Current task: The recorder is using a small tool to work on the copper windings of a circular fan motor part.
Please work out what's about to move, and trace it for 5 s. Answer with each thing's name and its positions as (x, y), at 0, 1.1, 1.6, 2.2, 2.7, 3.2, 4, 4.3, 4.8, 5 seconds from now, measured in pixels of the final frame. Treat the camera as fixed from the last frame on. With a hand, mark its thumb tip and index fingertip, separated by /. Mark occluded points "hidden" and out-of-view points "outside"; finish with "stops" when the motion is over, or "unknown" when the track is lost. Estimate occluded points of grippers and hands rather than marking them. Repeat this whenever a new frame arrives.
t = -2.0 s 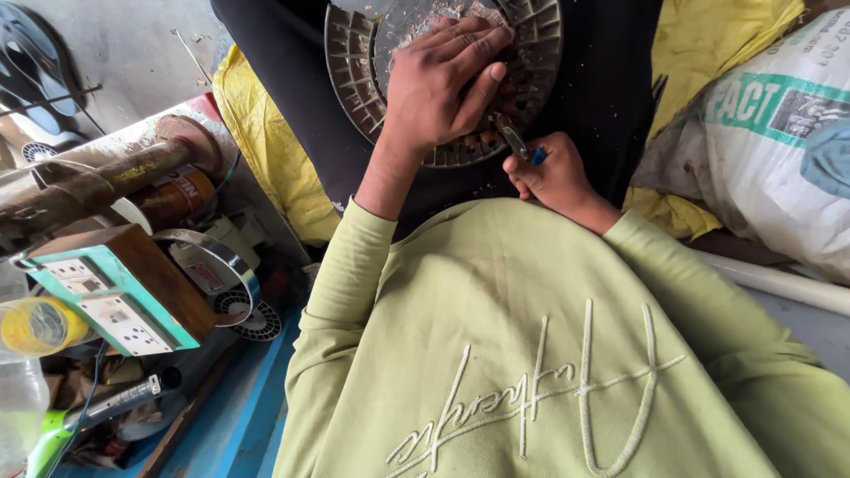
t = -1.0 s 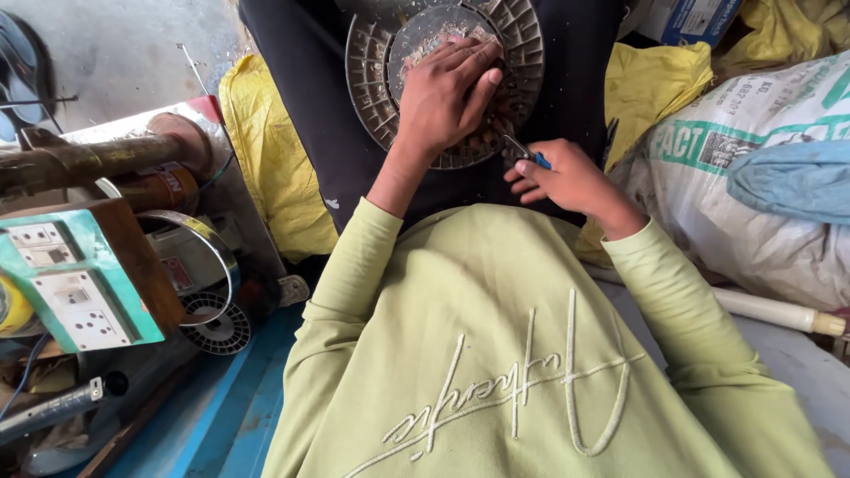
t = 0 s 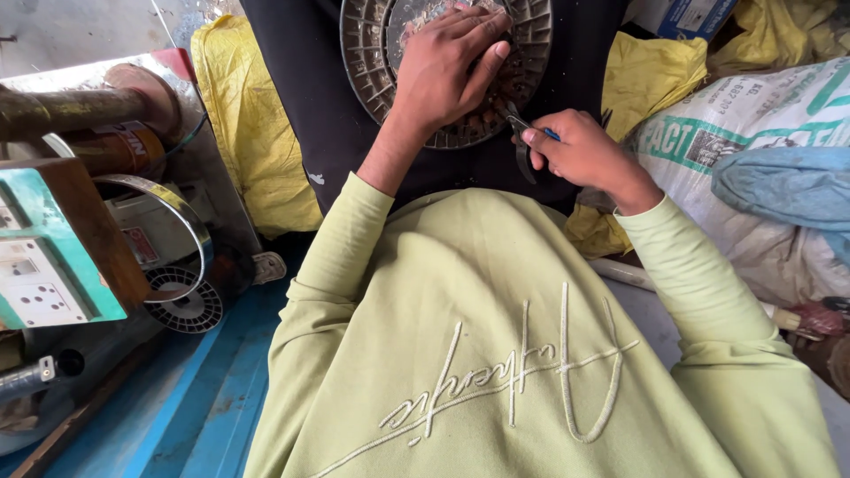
blue-handled cutting pliers: (526, 133) (513, 132) (516, 135) (536, 102) (529, 110) (522, 118) (547, 86) (526, 128) (520, 122) (515, 133)
round ribbed fan motor part: (446, 46) (438, 40) (451, 42) (442, 47) (438, 51) (431, 53) stops
left hand: (505, 45)/(506, 13) (497, 49)/(501, 18) (499, 54)/(504, 20) (510, 48)/outside (496, 43)/outside (501, 51)/outside (490, 47)/outside (497, 55)/outside (499, 59)/outside (499, 63)/(499, 3)
right hand: (523, 134)/(536, 158) (494, 143)/(495, 154) (490, 135)/(512, 152) (532, 102)/(543, 104) (530, 78)/(544, 74) (519, 110)/(525, 112) (538, 84)/(552, 76) (525, 122)/(528, 125) (516, 123)/(526, 133) (493, 149)/(498, 149)

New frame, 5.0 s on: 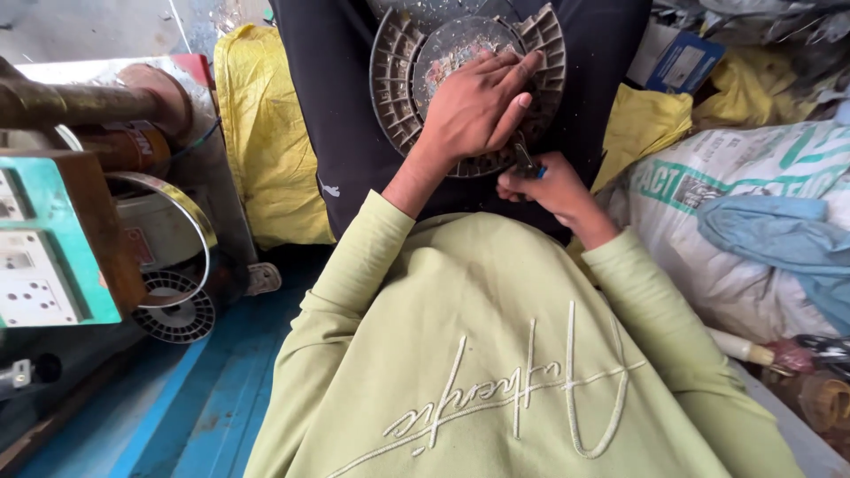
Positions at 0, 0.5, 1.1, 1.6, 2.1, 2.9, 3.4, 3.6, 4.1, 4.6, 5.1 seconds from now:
blue-handled cutting pliers: (526, 162) (529, 166) (523, 149) (528, 156) (515, 167) (511, 169) (535, 178) (532, 178) (528, 175) (519, 165) (512, 163)
round ribbed fan motor part: (467, 84) (477, 83) (474, 85) (479, 82) (497, 77) (489, 91) (472, 93) (470, 93) (465, 95) (459, 90) (459, 88)
left hand: (528, 97)/(534, 45) (522, 93)/(532, 55) (525, 91)/(528, 48) (521, 89)/(528, 51) (521, 90)/(529, 57) (513, 94)/(522, 64) (512, 94)/(519, 65) (512, 98)/(517, 65) (510, 101)/(512, 67) (502, 98)/(505, 60) (499, 94)/(505, 60)
right hand: (505, 174)/(508, 175) (512, 163)/(528, 180) (523, 164)/(532, 151) (531, 189)/(532, 152) (500, 204)/(509, 164) (505, 199)/(509, 164) (533, 186)/(527, 159) (534, 188)/(524, 165) (535, 181)/(528, 167) (517, 167)/(519, 166) (505, 154)/(507, 187)

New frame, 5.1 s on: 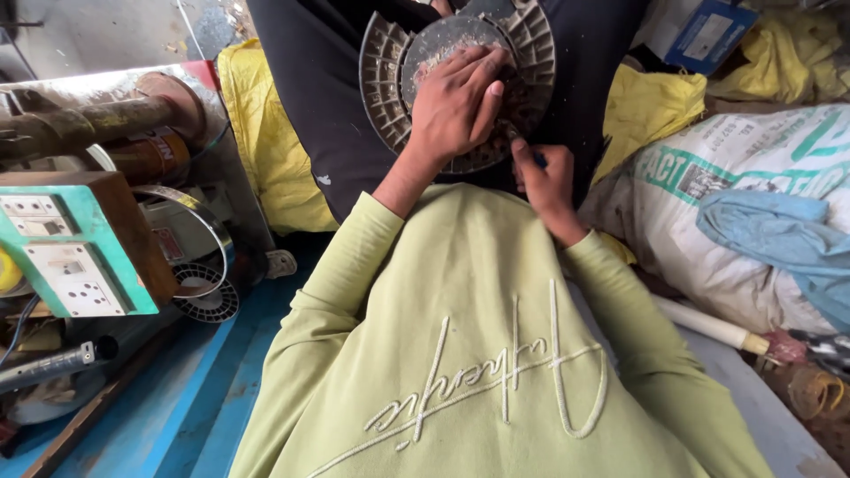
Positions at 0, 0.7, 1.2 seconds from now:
blue-handled cutting pliers: (523, 150) (545, 149) (540, 71)
round ribbed fan motor part: (457, 80) (460, 89) (422, 54)
left hand: (499, 83)/(504, 46) (503, 74)/(501, 43) (456, 34)/outside
right hand: (515, 142)/(520, 176) (532, 150)/(535, 144) (538, 78)/(539, 73)

